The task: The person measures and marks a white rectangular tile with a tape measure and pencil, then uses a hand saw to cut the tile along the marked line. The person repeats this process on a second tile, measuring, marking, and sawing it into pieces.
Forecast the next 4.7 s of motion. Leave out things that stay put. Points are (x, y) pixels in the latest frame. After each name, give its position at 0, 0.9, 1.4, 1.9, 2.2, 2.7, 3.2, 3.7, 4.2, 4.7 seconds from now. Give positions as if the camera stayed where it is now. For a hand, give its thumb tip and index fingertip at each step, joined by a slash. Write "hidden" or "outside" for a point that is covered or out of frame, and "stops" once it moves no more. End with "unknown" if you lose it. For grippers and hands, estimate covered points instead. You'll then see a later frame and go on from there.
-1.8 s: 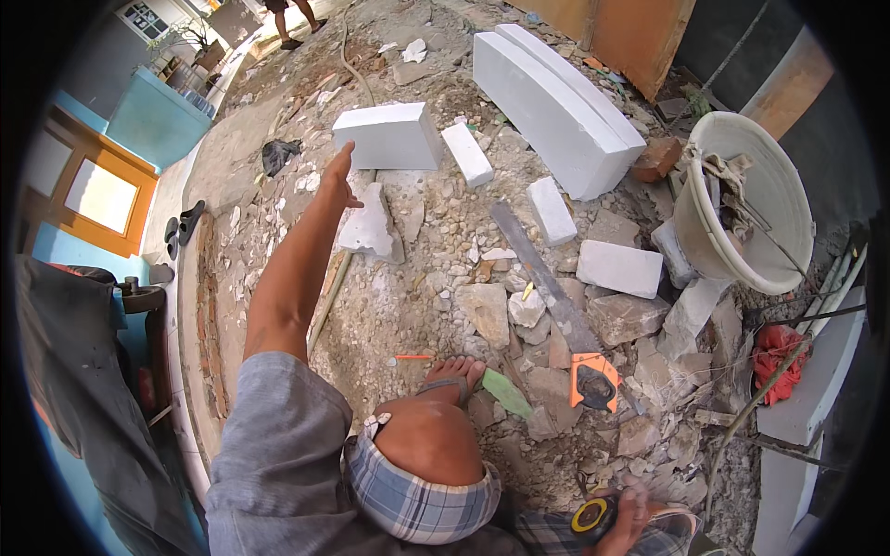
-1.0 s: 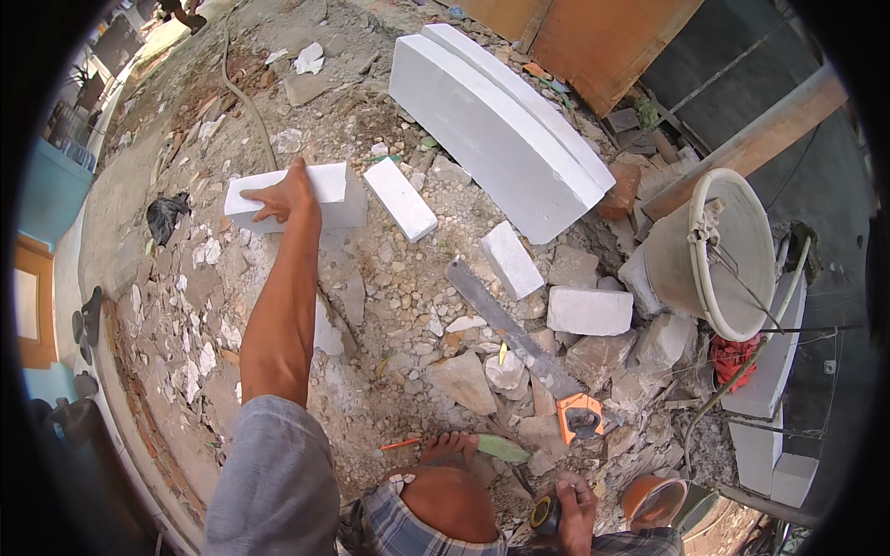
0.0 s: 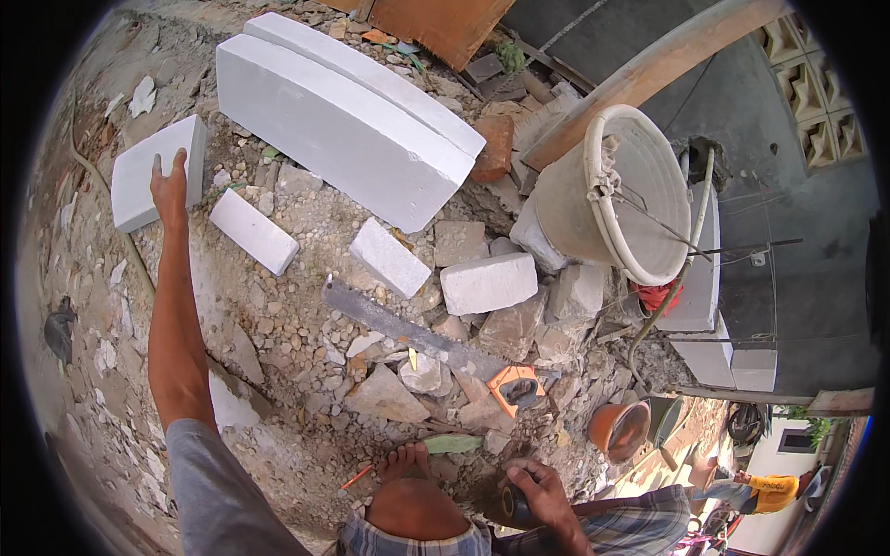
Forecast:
long white rectangular block: (338, 136) (314, 129) (307, 186) (293, 166) (296, 171) (244, 324) (210, 334) (221, 333) (224, 332) (234, 318)
black and yellow tape measure: (517, 502) (489, 450) (459, 433) hidden hidden hidden (469, 430) stops
left hand: (184, 151)/(167, 155) (438, 211)/(443, 173) (333, 289)/(297, 273) (380, 210)/(339, 227) (373, 214)/(339, 228) (238, 429)/(228, 395) (156, 436)/(167, 426) (173, 469)/(192, 458) (166, 452)/(188, 449) (158, 436)/(174, 431)
right hand: (511, 472)/(504, 470) (474, 451)/(476, 440) (445, 434)/(457, 418) (447, 438)/(449, 417) (448, 440)/(454, 414) (428, 443)/(440, 411) (398, 437)/(406, 409) (326, 261)/(345, 232) (296, 219)/(334, 190) (414, 414)/(419, 387)

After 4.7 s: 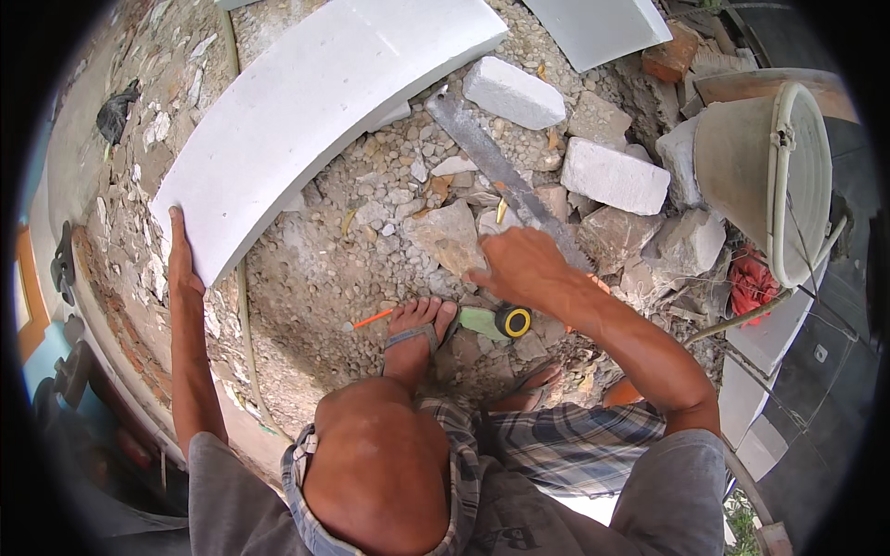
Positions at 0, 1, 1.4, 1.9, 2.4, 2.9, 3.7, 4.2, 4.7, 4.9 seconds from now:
black and yellow tape measure: (513, 321) (296, 346) (292, 341) (291, 362) (186, 393) (144, 293) (144, 284) stops
orange pencil: (373, 318) (358, 323) (356, 283) (312, 310) (633, 155) (478, 180) (295, 88) (192, 99) (255, 46) (249, 98)
left hand: (176, 209)/(200, 211) (276, 312)/(302, 316) (283, 319)/(293, 316) (316, 353)/(287, 326) (197, 356)/(197, 358) (158, 263)/(160, 275) (156, 250)/(156, 268) stops
right hand: (474, 270)/(492, 245) (375, 309)/(374, 302) (353, 307)/(363, 293) (304, 347)/(324, 326) (610, 119)/(587, 124) (470, 155)/(451, 181) (289, 103)/(304, 104) (199, 116)/(215, 112) (250, 62)/(257, 54) (251, 89)/(247, 81)

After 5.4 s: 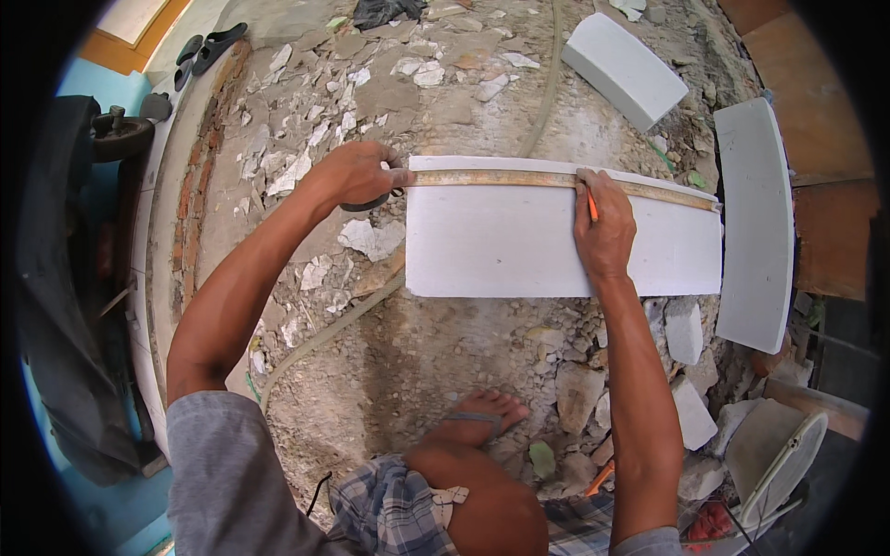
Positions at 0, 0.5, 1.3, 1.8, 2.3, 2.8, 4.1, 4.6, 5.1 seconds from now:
black and yellow tape measure: (366, 192) (373, 190) (373, 189) (373, 190) (373, 192) (379, 267) (367, 290) stops
orange pencil: (592, 206) (649, 187) (538, 144) (533, 145) (555, 142) (602, 367) (549, 257) (537, 256) (536, 254)
left hand: (411, 176)/(385, 176) (409, 171)/(394, 169) (408, 175)/(397, 176) (410, 173)/(396, 174) (409, 173)/(395, 171) (412, 246)/(391, 248) (411, 271)/(390, 273) stops
right hand: (583, 188)/(585, 173) (635, 174)/(636, 161) (515, 150)/(518, 162) (511, 154)/(517, 166) (533, 147)/(532, 155) (581, 361)/(574, 353) (525, 265)/(526, 264) (518, 266)/(518, 266) (517, 262)/(518, 260)

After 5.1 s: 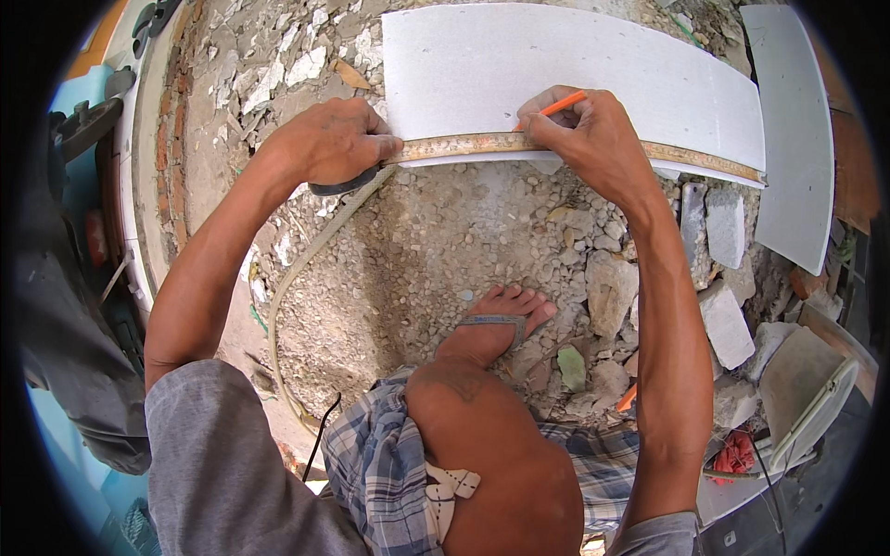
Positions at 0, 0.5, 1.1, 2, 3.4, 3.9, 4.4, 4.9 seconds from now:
black and yellow tape measure: (345, 174) (344, 177) (418, 288) (474, 264) (457, 263) stops
orange pencil: (555, 107) (586, 97) (721, 325) (539, 274) (546, 283) stops
hand saw with orange handle: (693, 239) (693, 239) (693, 239) (693, 239) (715, 444) (777, 386) (530, 209) (513, 233)
left hand: (396, 142)/(374, 151) (397, 146)/(375, 152) (454, 283)/(422, 285) (481, 277)/(487, 227) (489, 310)/(478, 281) (349, 100)/(333, 80) outside/(443, 12) (496, 9)/(438, 29)
right hand: (531, 118)/(532, 120) (565, 108)/(559, 107) (745, 305)/(720, 323) (536, 286)/(547, 264) (634, 429)/(642, 427) (707, 463)/(699, 451) (540, 357)/(547, 357) (527, 365)/(541, 364)

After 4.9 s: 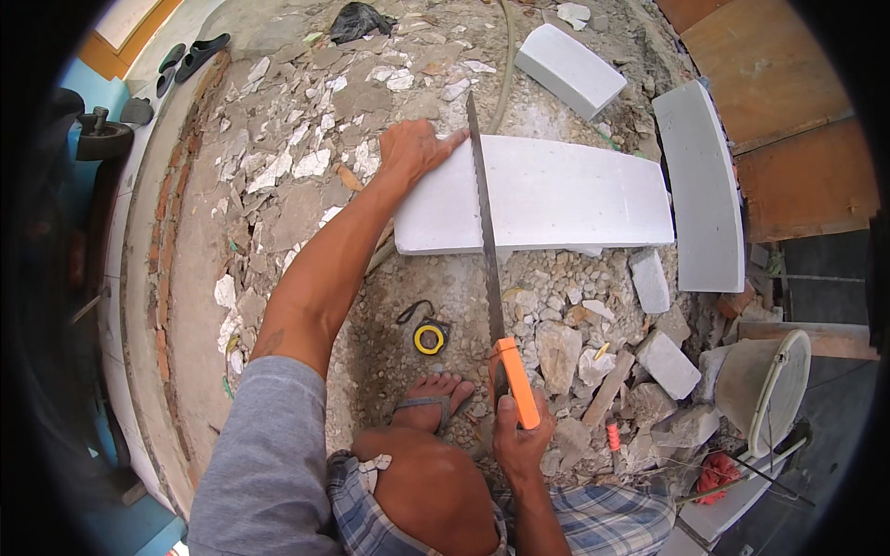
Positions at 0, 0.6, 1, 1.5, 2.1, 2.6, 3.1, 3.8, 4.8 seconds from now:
hand saw with orange handle: (491, 264) (489, 282) (491, 242) (489, 261) (489, 320) (492, 290) (489, 250) (493, 319) (488, 243)
left hand: (467, 137)/(424, 150) (462, 131)/(426, 147) (423, 152)/(392, 164) (422, 165)/(418, 188) (421, 165)/(414, 188) (417, 167)/(414, 189) (419, 167)/(414, 185) (420, 171)/(410, 186) (415, 163)/(416, 184)
right hand: (499, 399)/(509, 401) (496, 396)/(506, 401) (508, 363)/(506, 374) (499, 394)/(504, 406) (493, 421)/(502, 430) (493, 416)/(502, 427) (497, 399)/(503, 412) (495, 423)/(505, 435) (499, 381)/(501, 391)

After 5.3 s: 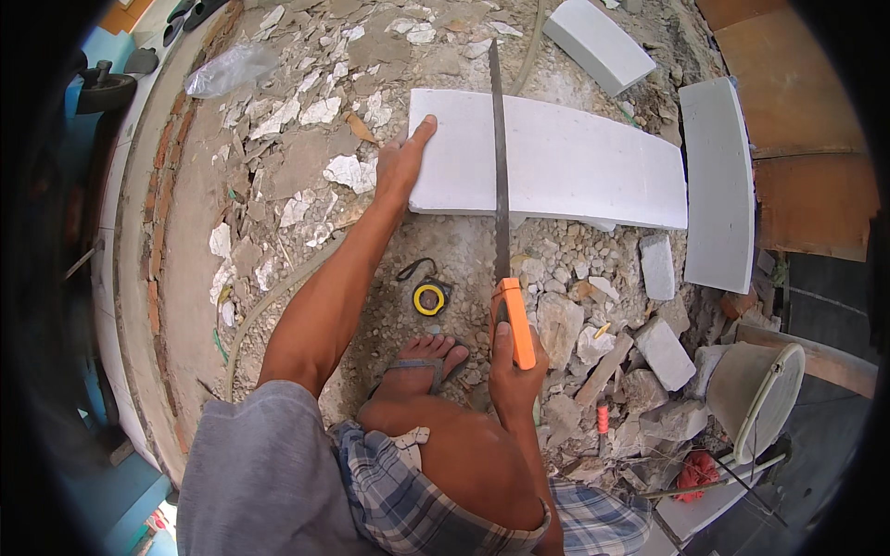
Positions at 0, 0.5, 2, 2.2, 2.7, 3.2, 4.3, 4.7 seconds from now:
hand saw with orange handle: (502, 211) (500, 258) (500, 221) (496, 271) (488, 302) (496, 272) (499, 227) (498, 218)
left hand: (437, 121)/(416, 131) (434, 119)/(418, 134) (431, 121)/(419, 140) (428, 118)/(418, 137) stops
right hand: (500, 357)/(498, 372) (489, 380)/(494, 389) (490, 374)/(491, 381) (487, 391)/(490, 402) (481, 399)/(485, 403) (488, 386)/(493, 393) (494, 358)/(496, 370) (491, 366)/(494, 374)

